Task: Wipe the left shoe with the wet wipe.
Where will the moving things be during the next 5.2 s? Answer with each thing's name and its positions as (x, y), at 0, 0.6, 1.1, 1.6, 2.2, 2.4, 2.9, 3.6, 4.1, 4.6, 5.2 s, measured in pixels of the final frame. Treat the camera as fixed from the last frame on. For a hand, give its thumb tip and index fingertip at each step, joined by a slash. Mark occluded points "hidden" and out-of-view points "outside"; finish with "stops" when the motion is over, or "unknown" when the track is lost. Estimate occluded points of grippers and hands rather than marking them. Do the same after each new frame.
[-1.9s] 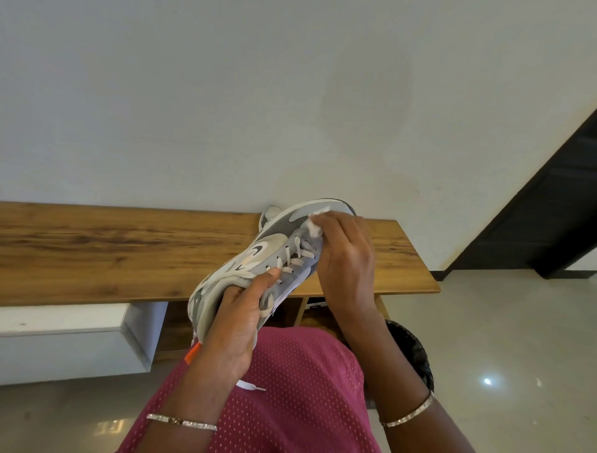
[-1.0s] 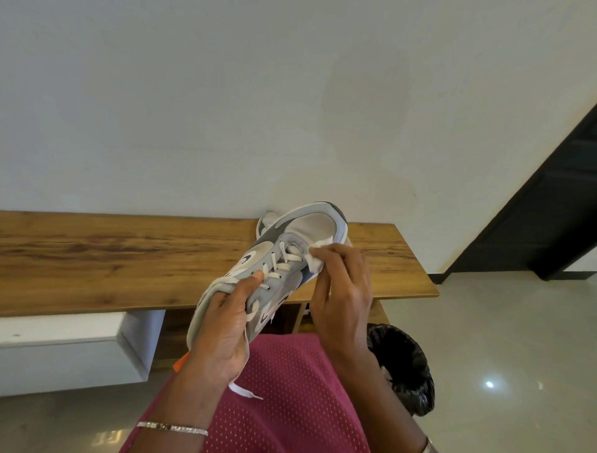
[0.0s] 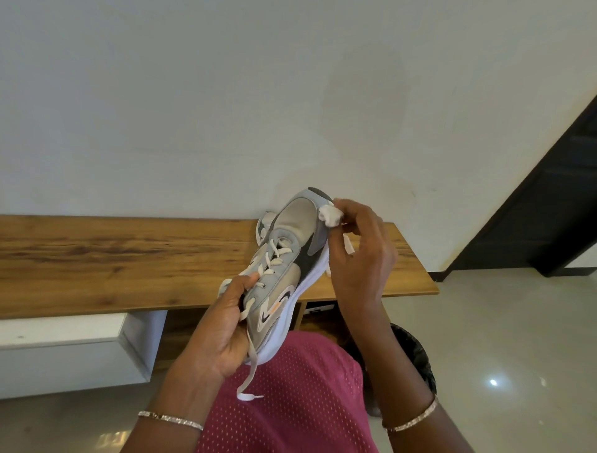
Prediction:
grey and white sneaker: (278, 269) (280, 271) (276, 267) (268, 274) (261, 267) (254, 265) (256, 263) (254, 261) (254, 262) (254, 256) (242, 260)
white wet wipe: (329, 215) (342, 208) (342, 231) (333, 226) (340, 231) (348, 241) (339, 228) (323, 230) (318, 236) (352, 216) (355, 235)
left hand: (261, 276)/(273, 277) (266, 279)/(276, 273) (262, 276)/(269, 267) (274, 281)/(271, 269) (269, 280)/(269, 271) (271, 281)/(266, 273) (284, 290)/(282, 301) (288, 292)/(275, 309) (249, 258)/(250, 249) (258, 271)/(262, 250) (264, 275)/(261, 257)
right hand: (336, 224)/(339, 211) (351, 219)/(353, 202) (349, 240)/(347, 228) (355, 233)/(343, 220) (358, 237)/(343, 223) (361, 249)/(352, 232) (355, 234)/(340, 218) (345, 232)/(339, 216) (326, 244)/(326, 228) (362, 229)/(360, 214) (364, 245)/(359, 226)

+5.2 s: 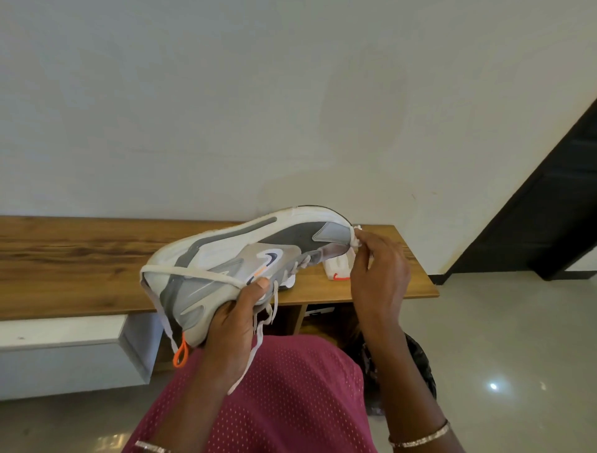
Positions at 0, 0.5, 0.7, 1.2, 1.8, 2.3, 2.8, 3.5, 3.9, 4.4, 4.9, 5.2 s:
grey and white sneaker: (244, 262) (242, 264) (247, 265) (243, 268) (242, 268) (245, 270) (245, 272) (251, 273) (247, 276) (251, 276) (260, 276) (262, 276)
white wet wipe: (356, 237) (325, 233) (343, 231) (340, 235) (338, 230) (343, 233) (327, 232) (325, 234) (284, 234) (306, 233) (343, 247) (285, 259)
left hand: (266, 277)/(263, 259) (272, 279)/(264, 267) (272, 285)/(273, 271) (273, 289)/(270, 270) (274, 290)/(271, 269) (275, 296)/(271, 272) (273, 292)/(268, 270) (286, 293)/(288, 288) (278, 295)/(288, 303) (284, 301)/(290, 309) (289, 307)/(296, 307) (289, 312)/(293, 325)
right hand: (365, 247)/(360, 228) (334, 240)/(331, 224) (353, 237)/(347, 223) (347, 243)/(344, 227) (346, 238)/(342, 223) (350, 239)/(345, 225) (338, 241)/(334, 224) (335, 244)/(332, 229) (295, 249)/(285, 234) (309, 257)/(298, 238) (354, 260)/(350, 244) (301, 270)/(294, 254)

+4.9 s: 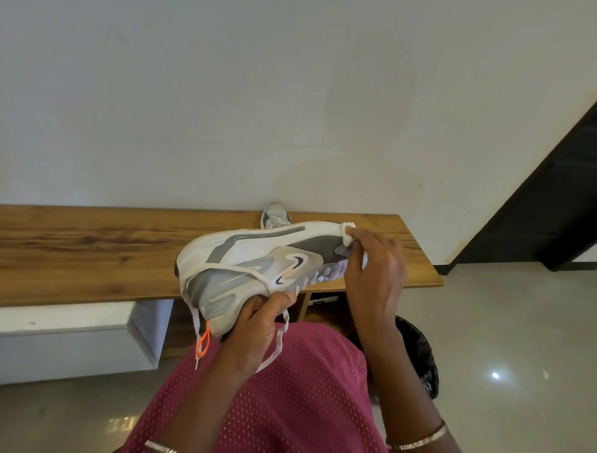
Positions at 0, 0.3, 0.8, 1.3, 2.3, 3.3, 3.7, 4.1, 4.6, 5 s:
white wet wipe: (348, 234) (289, 245) (319, 237) (337, 247) (308, 257) (279, 265) (268, 263) (294, 247) (288, 246) (274, 249)
left hand: (293, 292)/(301, 293) (293, 298)/(297, 311) (301, 284)/(308, 295) (282, 287)/(292, 269) (256, 262)/(282, 254) (254, 269)/(284, 258) (270, 271)/(277, 254) (271, 271)/(283, 253) (275, 272)/(300, 267) (265, 267)/(295, 255)
right hand: (359, 247)/(354, 231) (305, 256)/(298, 240) (325, 260)/(321, 243) (339, 260)/(338, 241) (318, 264)/(313, 251) (299, 268)/(294, 253) (283, 267)/(275, 254) (305, 252)/(290, 239) (304, 249)/(285, 235) (298, 254)/(278, 242)

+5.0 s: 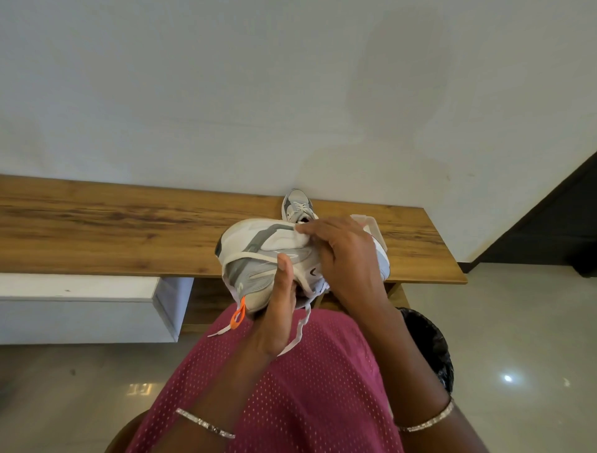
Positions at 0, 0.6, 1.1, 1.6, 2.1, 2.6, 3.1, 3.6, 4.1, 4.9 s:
grey and white sneaker: (294, 256) (290, 257) (287, 258) (279, 255) (275, 253) (271, 254) (278, 254) (284, 246) (310, 231) (327, 215)
white wet wipe: (301, 234) (313, 247) (299, 254) (292, 238) (283, 220) (267, 240) (304, 243) (327, 251) (302, 237) (336, 271)
left hand: (297, 251)/(324, 241) (283, 245)/(317, 244) (280, 244)/(311, 244) (292, 245)/(324, 243) (291, 265)/(322, 254) (286, 255)/(319, 246) (294, 254)/(325, 244) (263, 224)/(305, 227) (242, 212)/(307, 221) (251, 213)/(307, 223)
right hand: (325, 241)/(306, 227) (331, 249)/(315, 238) (323, 256)/(310, 247) (312, 237)/(293, 227) (308, 221)/(291, 213) (288, 238)/(269, 234) (313, 244)/(296, 237) (341, 249)/(323, 241) (313, 250)/(303, 235) (341, 256)/(358, 235)

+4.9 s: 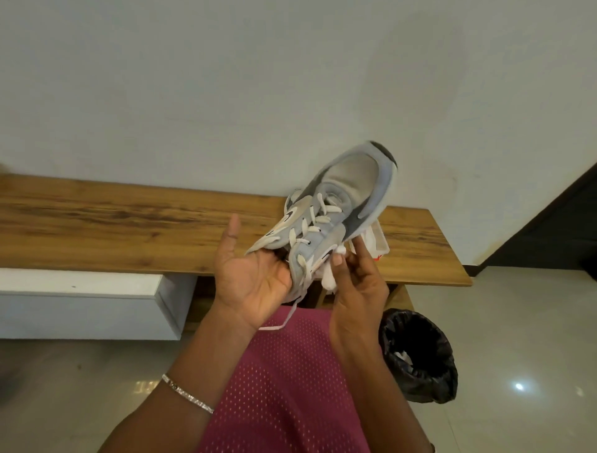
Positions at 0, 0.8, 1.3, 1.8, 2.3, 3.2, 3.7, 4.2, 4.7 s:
grey and white sneaker: (322, 213) (300, 200) (297, 191) (287, 181) (286, 198) (294, 201) (291, 203) (291, 208) (275, 209)
white wet wipe: (331, 269) (310, 212) (299, 221) (300, 220) (301, 242) (328, 229) (325, 235) (316, 217) (316, 258)
left hand: (246, 211)/(304, 221) (299, 229)/(316, 224) (291, 216)/(310, 214) (287, 197)/(316, 199) (280, 206)/(310, 213) (294, 217)/(315, 220) (284, 217)/(310, 219) (284, 219)/(311, 223) (268, 214)/(291, 216)
right hand: (336, 254)/(354, 234) (324, 233)/(316, 217) (310, 230)/(304, 218) (310, 233)/(307, 217) (313, 260)/(313, 240) (337, 234)/(335, 225) (333, 244)/(329, 233) (327, 223)/(320, 212) (332, 261)/(326, 249)

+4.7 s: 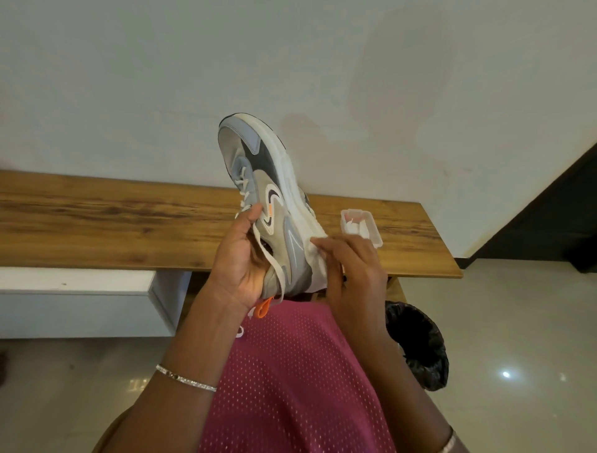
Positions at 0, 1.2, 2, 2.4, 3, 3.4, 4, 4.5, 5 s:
grey and white sneaker: (271, 202) (267, 205) (273, 207) (278, 209) (276, 208) (280, 210) (279, 215) stops
white wet wipe: (312, 250) (303, 236) (298, 222) (308, 244) (304, 251) (286, 229) (289, 228) (297, 243) (302, 260)
left hand: (264, 207)/(287, 210) (268, 221)/(286, 213) (285, 257)/(293, 208) (291, 261)/(297, 213) (286, 262)/(295, 214) (260, 208)/(306, 211) (246, 206)/(307, 207) (249, 203)/(315, 208) (252, 204)/(315, 208)
right hand: (328, 253)/(322, 241) (318, 235)/(307, 227) (307, 224)/(302, 214) (316, 247)/(314, 235) (314, 260)/(312, 249) (297, 237)/(292, 224) (292, 248)/(293, 233) (305, 254)/(300, 243) (315, 274)/(308, 260)

